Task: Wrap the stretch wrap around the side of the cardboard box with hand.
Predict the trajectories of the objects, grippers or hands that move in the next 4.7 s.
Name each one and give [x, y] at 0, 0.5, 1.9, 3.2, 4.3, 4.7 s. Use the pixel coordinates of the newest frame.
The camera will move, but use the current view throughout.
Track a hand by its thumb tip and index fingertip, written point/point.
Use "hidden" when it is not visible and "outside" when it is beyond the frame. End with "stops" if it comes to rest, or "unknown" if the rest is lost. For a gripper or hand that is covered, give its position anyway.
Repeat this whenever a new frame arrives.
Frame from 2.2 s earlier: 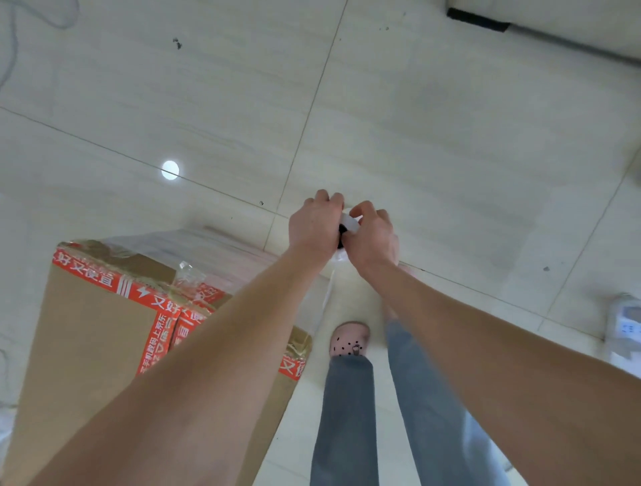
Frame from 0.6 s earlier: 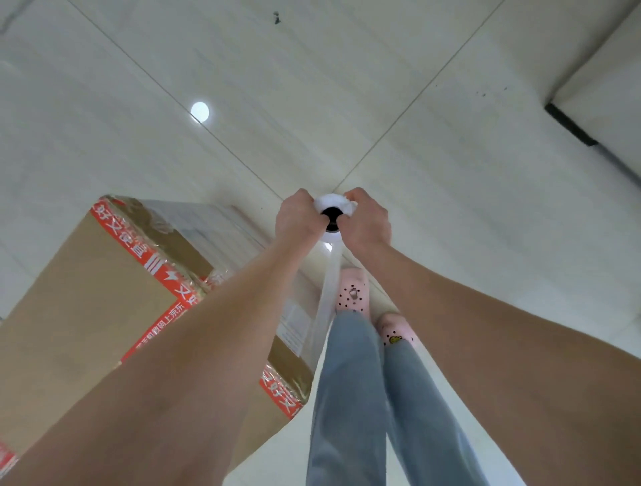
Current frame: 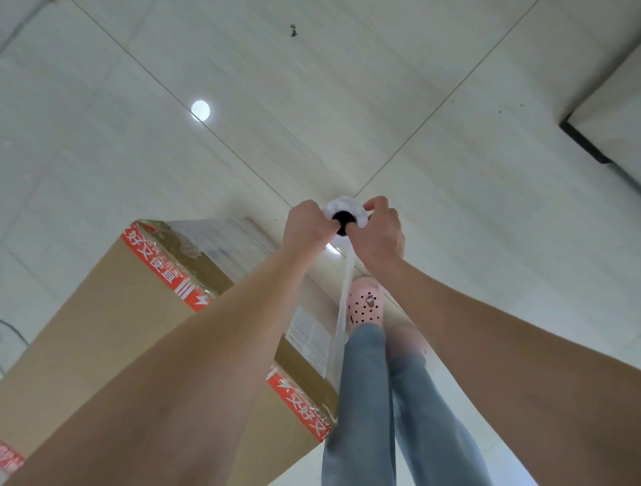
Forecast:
roll of clear stretch wrap: [344, 221] [343, 218] [323, 197] [251, 164] [247, 156] [228, 148]
left hand: [331, 221]/[322, 221] [327, 213]/[323, 213] [308, 192]/[316, 182] [236, 169]/[243, 171] [229, 153]/[221, 149] [216, 152]/[205, 154]
right hand: [353, 222]/[365, 207] [357, 210]/[344, 189] [335, 190]/[334, 181] [250, 155]/[252, 138] [250, 145]/[248, 133] [219, 145]/[239, 131]

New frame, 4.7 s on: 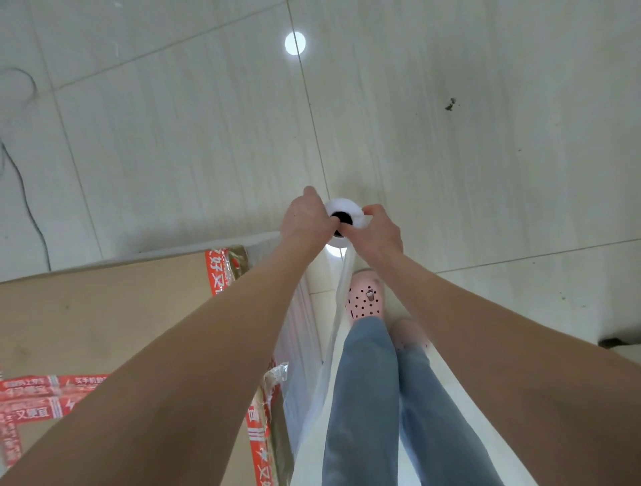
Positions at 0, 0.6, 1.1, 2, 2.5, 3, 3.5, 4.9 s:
roll of clear stretch wrap: [342, 222] [313, 196] [295, 182] [247, 163] [236, 165] [232, 170] [192, 155] [126, 138]
left hand: [329, 218]/[317, 210] [298, 195]/[298, 200] [286, 179]/[292, 174] [232, 164]/[242, 163] [223, 165]/[226, 171] [217, 172]/[222, 167] [189, 159]/[191, 174] [117, 148]/[119, 147]
right hand: [339, 222]/[360, 211] [321, 191]/[328, 173] [300, 179]/[309, 171] [249, 157]/[259, 145] [232, 153]/[246, 142] [229, 158]/[239, 149] [187, 141]/[187, 121] [116, 126]/[120, 127]

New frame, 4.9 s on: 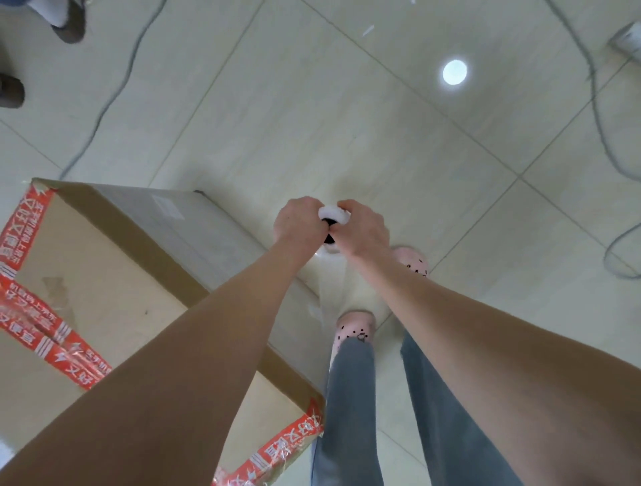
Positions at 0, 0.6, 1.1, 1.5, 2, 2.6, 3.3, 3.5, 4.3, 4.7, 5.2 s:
roll of clear stretch wrap: [330, 229] [266, 199] [265, 196] [241, 183] [194, 165] [187, 149] [136, 133] [139, 133] [78, 132] [74, 122] [39, 126]
left hand: [314, 220]/[318, 227] [252, 200]/[248, 204] [244, 199]/[243, 196] [221, 180]/[222, 178] [179, 166]/[173, 155] [179, 154]/[168, 149] [127, 136]/[120, 149] [125, 138]/[115, 132] [76, 141]/[75, 153] [67, 134]/[61, 136] [28, 136]/[29, 133]
right hand: [338, 224]/[334, 212] [271, 189]/[261, 168] [269, 189]/[257, 167] [242, 172]/[240, 161] [193, 156]/[199, 143] [191, 135]/[181, 123] [139, 119]/[133, 106] [136, 119]/[135, 110] [72, 117]/[75, 113] [67, 106]/[68, 104] [24, 113]/[34, 113]

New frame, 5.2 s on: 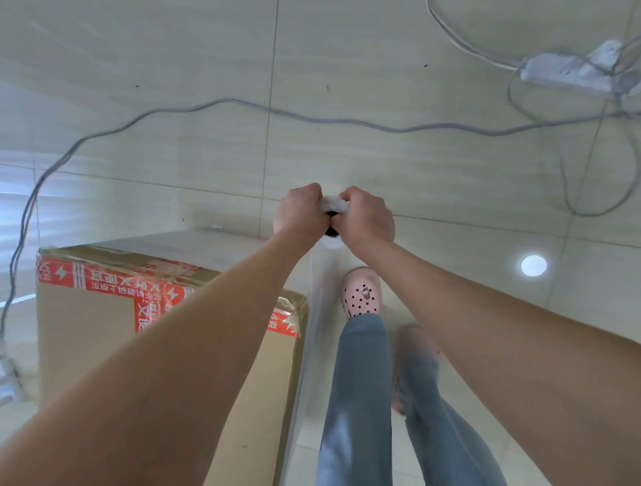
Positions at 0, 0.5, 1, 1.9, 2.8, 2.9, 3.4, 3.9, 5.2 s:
roll of clear stretch wrap: [332, 221] [309, 198] [286, 189] [225, 156] [163, 164] [153, 169] [149, 169] [145, 163] [76, 181]
left hand: [315, 212]/[317, 207] [301, 198]/[293, 212] [273, 174]/[277, 167] [208, 153]/[208, 152] [157, 174]/[167, 183] [150, 177]/[161, 188] [146, 181]/[155, 189] [129, 169]/[130, 167] [77, 189]/[83, 199]
right hand: [339, 214]/[340, 203] [321, 191]/[329, 172] [289, 178]/[290, 165] [223, 140]/[214, 140] [159, 156]/[159, 145] [149, 158]/[149, 150] [140, 154]/[142, 153] [142, 156]/[137, 148] [66, 170]/[71, 162]

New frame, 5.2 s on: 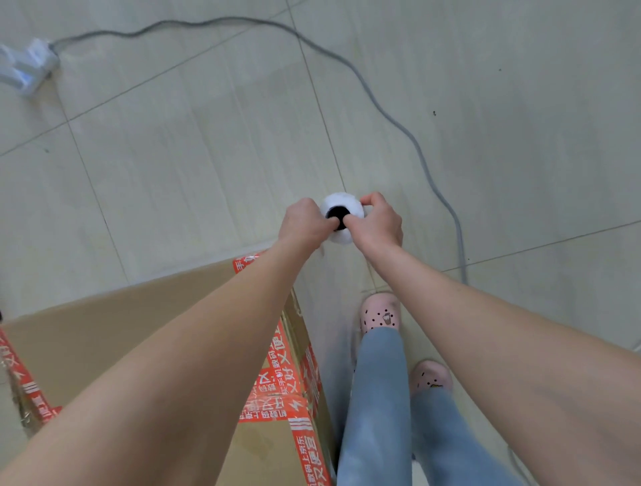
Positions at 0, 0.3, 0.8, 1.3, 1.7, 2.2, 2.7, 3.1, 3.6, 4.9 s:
roll of clear stretch wrap: [340, 217] [342, 220] [318, 173] [308, 174] [268, 162] [257, 163] [256, 163] [219, 156] [213, 167] [148, 162]
left hand: [331, 220]/[322, 221] [327, 210]/[324, 206] [309, 178]/[303, 188] [290, 175]/[290, 178] [253, 170]/[249, 178] [251, 171]/[255, 187] [238, 164]/[239, 165] [211, 162]/[212, 173] [198, 166]/[198, 165] [147, 172]/[139, 179]
right hand: [351, 215]/[357, 202] [351, 215]/[353, 200] [327, 172]/[340, 163] [314, 170]/[318, 160] [275, 153]/[270, 139] [262, 148]/[258, 142] [258, 154]/[259, 143] [217, 144]/[229, 129] [211, 154]/[207, 143] [149, 149]/[149, 139]

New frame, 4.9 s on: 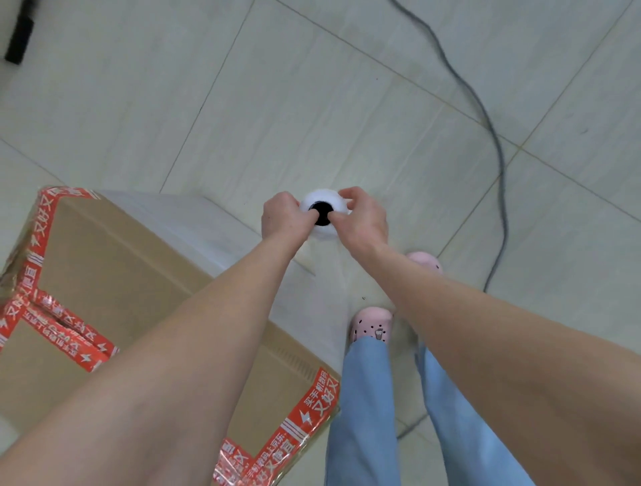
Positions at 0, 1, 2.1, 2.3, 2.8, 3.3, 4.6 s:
roll of clear stretch wrap: [322, 212] [276, 196] [243, 174] [235, 169] [192, 172] [175, 157] [121, 132]
left hand: [310, 214]/[301, 218] [265, 202]/[265, 209] [227, 170]/[220, 160] [215, 160]/[216, 160] [183, 175]/[175, 181] [168, 163]/[162, 168] [103, 137]/[108, 138]
right hand: [336, 213]/[341, 193] [280, 190]/[286, 173] [247, 163]/[248, 149] [238, 157]/[232, 147] [194, 161]/[195, 147] [171, 146]/[177, 131] [115, 122]/[107, 120]

